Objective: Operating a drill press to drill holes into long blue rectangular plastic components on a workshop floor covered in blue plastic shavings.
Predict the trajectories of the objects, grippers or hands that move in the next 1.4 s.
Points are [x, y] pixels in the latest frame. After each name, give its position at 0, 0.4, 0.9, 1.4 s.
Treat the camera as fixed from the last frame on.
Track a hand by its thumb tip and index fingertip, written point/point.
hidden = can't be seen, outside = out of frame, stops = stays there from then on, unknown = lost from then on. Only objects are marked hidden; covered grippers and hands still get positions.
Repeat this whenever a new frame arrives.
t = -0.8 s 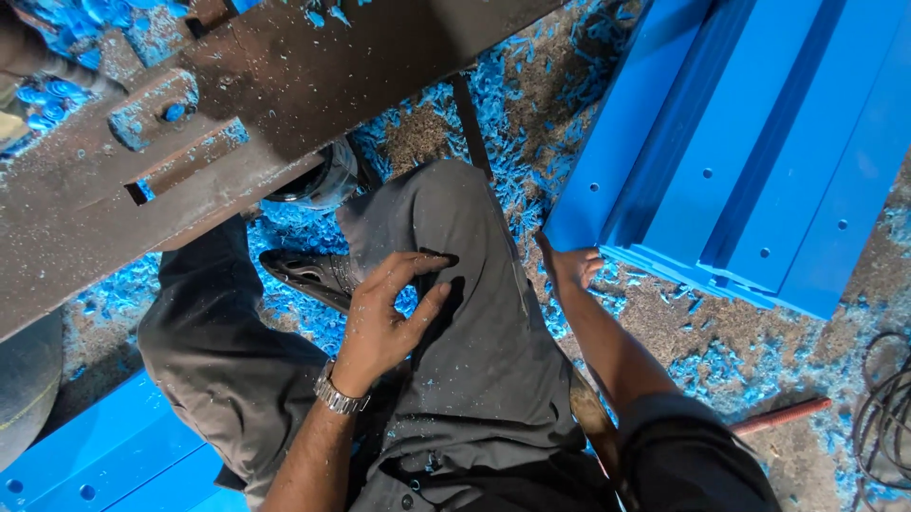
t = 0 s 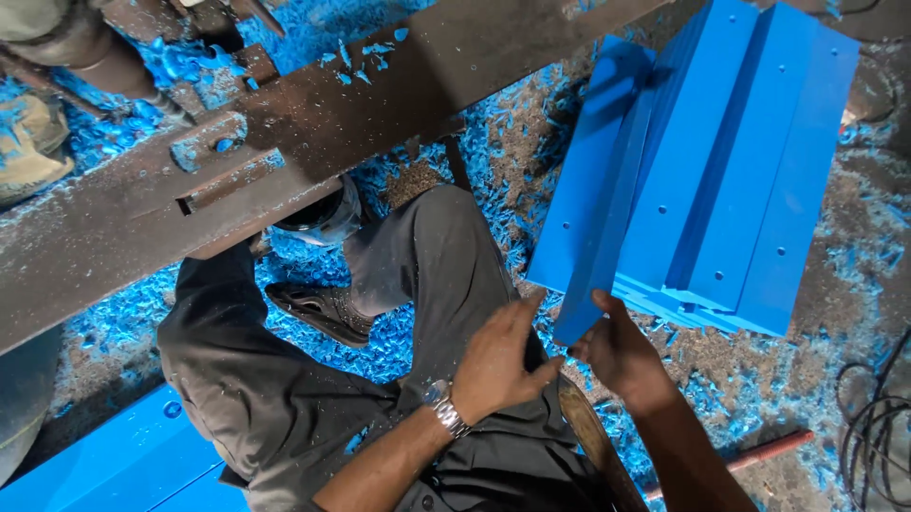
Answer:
long blue plastic plank: [609, 213] [578, 226] [534, 264] [449, 305]
left hand: [557, 360]/[539, 288] [535, 333]/[517, 303] [473, 374]/[444, 351] outside/[225, 484]
right hand: [592, 296]/[574, 303] [572, 284]/[531, 312] [593, 199]/[568, 199] [626, 166]/[600, 139]

